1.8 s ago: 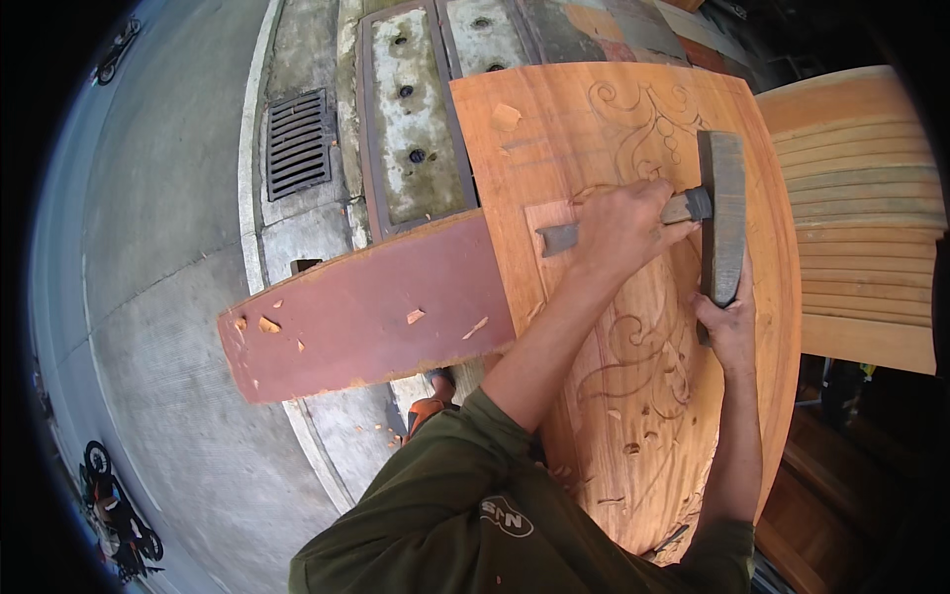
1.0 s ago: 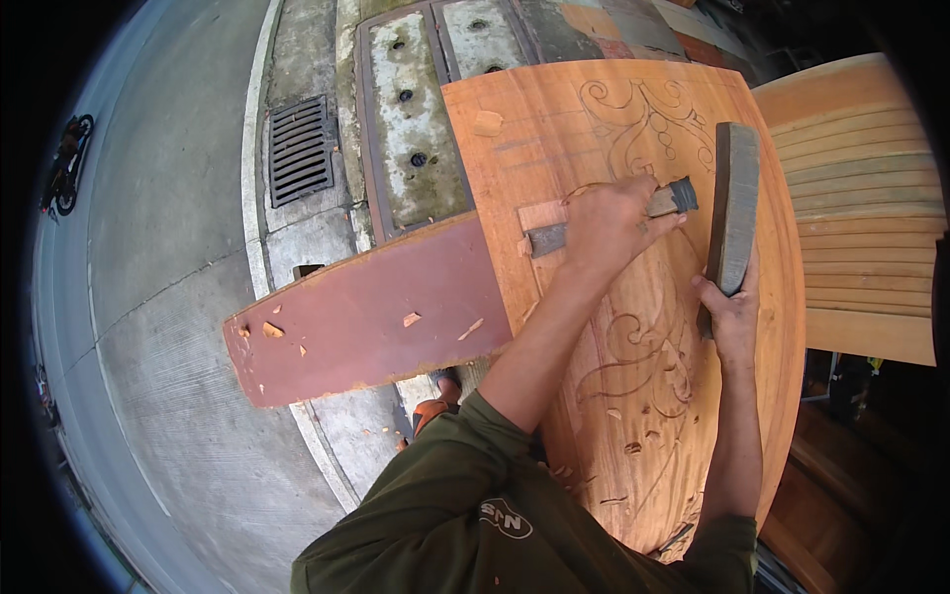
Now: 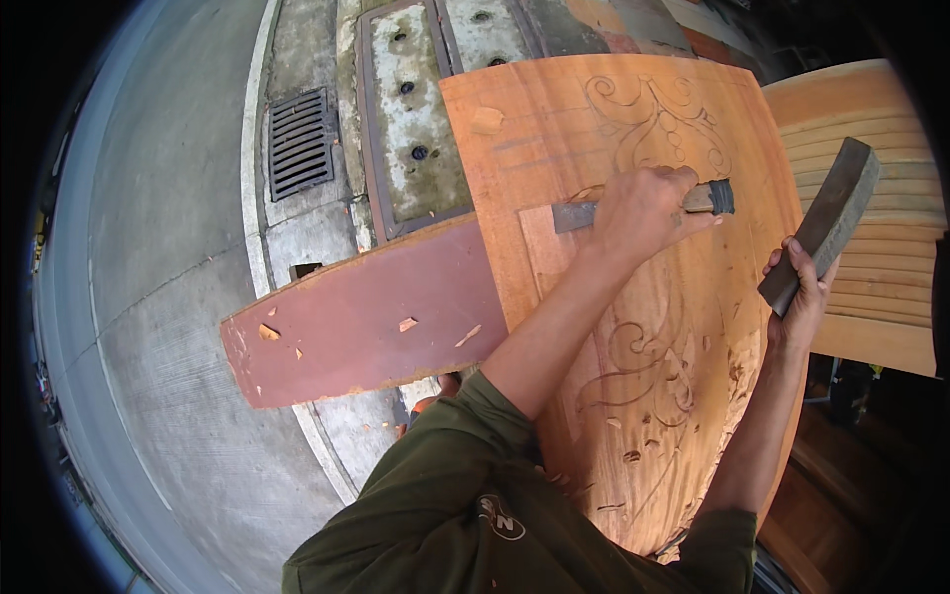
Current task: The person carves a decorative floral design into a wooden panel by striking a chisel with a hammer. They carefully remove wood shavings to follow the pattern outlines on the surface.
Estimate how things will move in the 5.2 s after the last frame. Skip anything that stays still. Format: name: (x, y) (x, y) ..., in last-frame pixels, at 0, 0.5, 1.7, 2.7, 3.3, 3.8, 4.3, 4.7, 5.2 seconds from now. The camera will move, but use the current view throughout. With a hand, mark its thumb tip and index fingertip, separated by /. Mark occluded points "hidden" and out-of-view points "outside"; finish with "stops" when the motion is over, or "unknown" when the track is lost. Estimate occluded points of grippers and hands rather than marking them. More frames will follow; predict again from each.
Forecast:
wide chisel with black-capped handle: (643, 206) (639, 191) (621, 186) (613, 189) (612, 193) (645, 224) (622, 209) stops
dark wooden block mallet: (824, 226) (809, 212) (757, 183) (785, 198) (729, 206) (810, 262) (776, 239) (737, 241) (777, 232)
left hand: (715, 229)/(686, 189) (709, 197)/(680, 164) (691, 186)/(657, 163) (683, 193)/(647, 171) (679, 199)/(647, 171) (716, 245)/(696, 207) (697, 223)/(668, 192) (706, 233)/(677, 197) (694, 225)/(665, 194)
right hand: (794, 244)/(808, 235) (771, 235)/(795, 211) (730, 231)/(757, 187) (742, 229)/(768, 196) (701, 269)/(735, 200) (768, 302)/(803, 268) (743, 277)/(775, 244) (730, 287)/(766, 244) (737, 279)/(775, 235)

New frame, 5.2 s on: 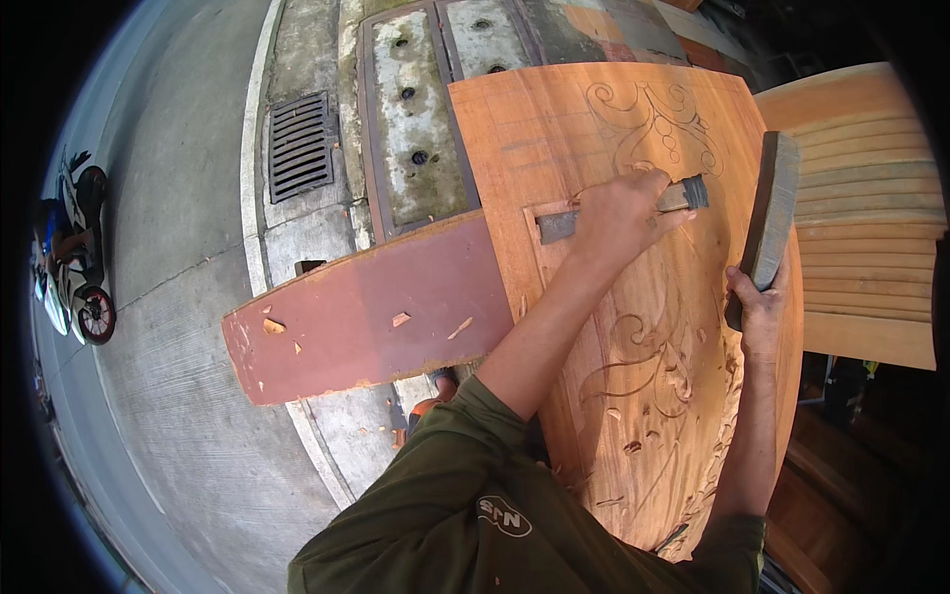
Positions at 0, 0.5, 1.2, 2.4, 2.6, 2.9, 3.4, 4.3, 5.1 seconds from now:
wide chisel with black-capped handle: (623, 209) (615, 206) (437, 225) (342, 328) (333, 319) (337, 311) (330, 308) (335, 306) (319, 282)
dark wooden block mallet: (766, 227) (724, 220) (725, 389) (687, 430) (684, 449) (687, 458) stops
left hand: (689, 221)/(660, 193) (682, 216)/(653, 185) (509, 208)/(473, 184) (374, 333)/(332, 298) (368, 326)/(329, 290) (366, 316)/(335, 289) (358, 310)/(334, 293) (361, 310)/(336, 293) (347, 285)/(320, 266)
right hand: (730, 272)/(764, 231) (697, 278)/(734, 224) (678, 423)/(736, 393) (661, 456)/(710, 444) (651, 478)/(704, 469) (636, 496)/(687, 494) stops

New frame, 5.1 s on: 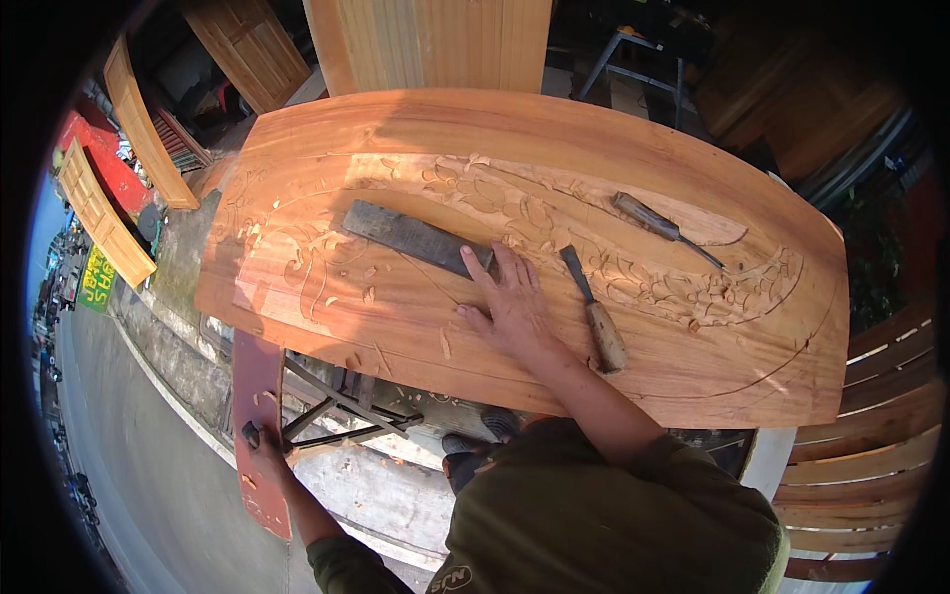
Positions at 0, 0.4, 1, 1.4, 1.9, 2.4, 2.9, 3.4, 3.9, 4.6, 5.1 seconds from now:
right hand: (466, 308)/(469, 248) (473, 310)/(479, 250) (451, 305)/(463, 238) (461, 301)/(475, 239) (457, 298)/(466, 238) (459, 300)/(472, 241) (462, 300)/(475, 240) (461, 298)/(473, 240) (466, 297)/(478, 240) (474, 298)/(485, 240) (479, 297)/(489, 239)

